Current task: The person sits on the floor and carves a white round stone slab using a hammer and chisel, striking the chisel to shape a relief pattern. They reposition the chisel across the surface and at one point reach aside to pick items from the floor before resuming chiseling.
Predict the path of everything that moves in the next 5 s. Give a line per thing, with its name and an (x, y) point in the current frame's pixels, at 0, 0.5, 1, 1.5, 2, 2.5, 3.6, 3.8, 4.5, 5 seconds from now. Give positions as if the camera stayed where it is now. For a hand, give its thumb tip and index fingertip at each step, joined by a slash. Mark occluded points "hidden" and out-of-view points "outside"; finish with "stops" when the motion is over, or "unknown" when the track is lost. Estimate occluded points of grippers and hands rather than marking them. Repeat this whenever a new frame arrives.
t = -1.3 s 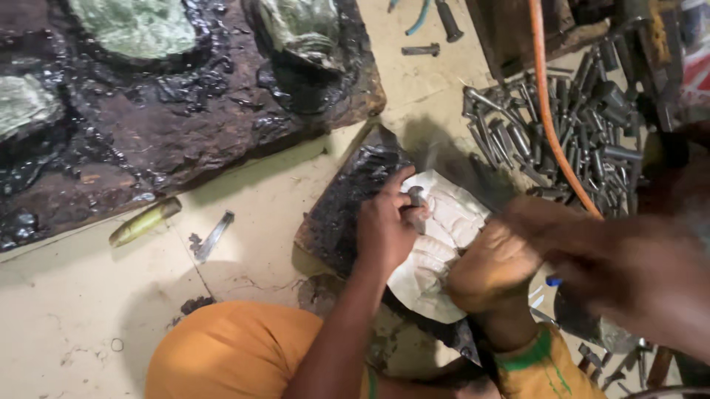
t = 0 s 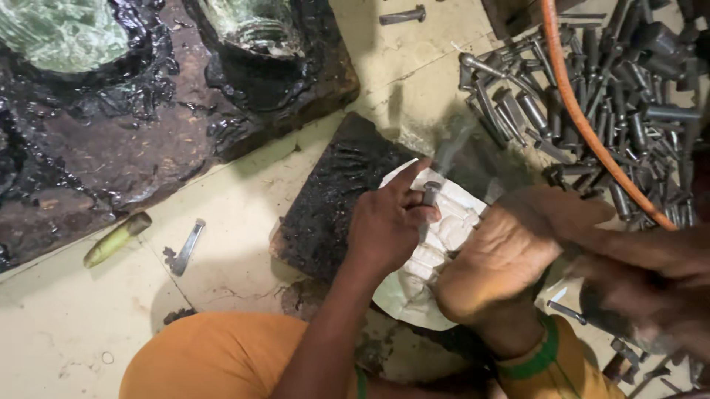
dark-handled metal hammer: (516, 194) (530, 33) (532, 218) outside (615, 242) (568, 272) (613, 329) (631, 354) outside (440, 383)
steel chisel with flared head: (429, 196) (424, 194) (432, 197) (449, 208) (463, 217) (470, 223) (477, 249) (375, 282) (76, 376) (119, 356)
left hand: (430, 212)/(426, 159) (428, 210)/(418, 158) (439, 215)/(428, 158) (453, 223)/(442, 162) (464, 231)/(460, 172) (474, 236)/(472, 182) (471, 257)/(475, 235) (460, 235)/(451, 215) (92, 369)/(82, 356) (138, 353)/(123, 345)
right hand: (504, 224)/(497, 219) (506, 230)/(505, 218) (577, 249)/(582, 228) (622, 297)/(631, 269) (622, 322)/(637, 285) (623, 344)/(641, 298) outside/(601, 370) outside/(637, 391) (534, 236)/(567, 199) (500, 218)/(524, 190)

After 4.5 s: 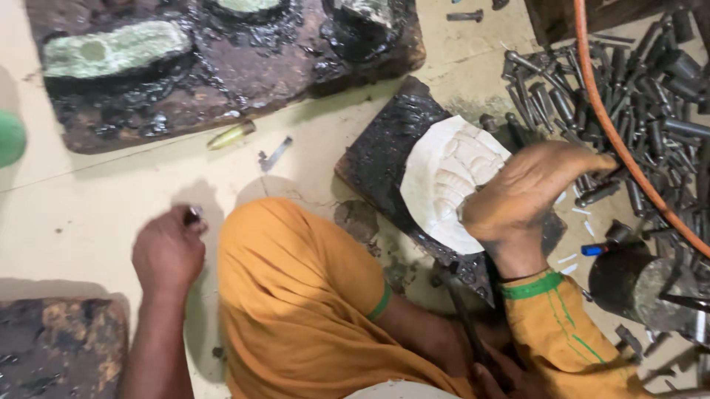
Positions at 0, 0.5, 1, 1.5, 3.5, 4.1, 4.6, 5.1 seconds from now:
dark-handled metal hammer: (464, 316) (451, 299) (453, 298) (455, 297) (457, 332) (457, 332) (451, 315) (540, 290)
steel chisel with flared head: (193, 215) (209, 226) (200, 239) stops
small steel punch chisel: hidden hidden hidden hidden hidden hidden (380, 179) (429, 151)
left hand: (198, 219)/(193, 211) (219, 233)/(209, 225) (142, 166)/(123, 145) (181, 284)/(140, 258) unknown
right hand: (544, 166)/(574, 144) (520, 166)/(542, 146) unknown

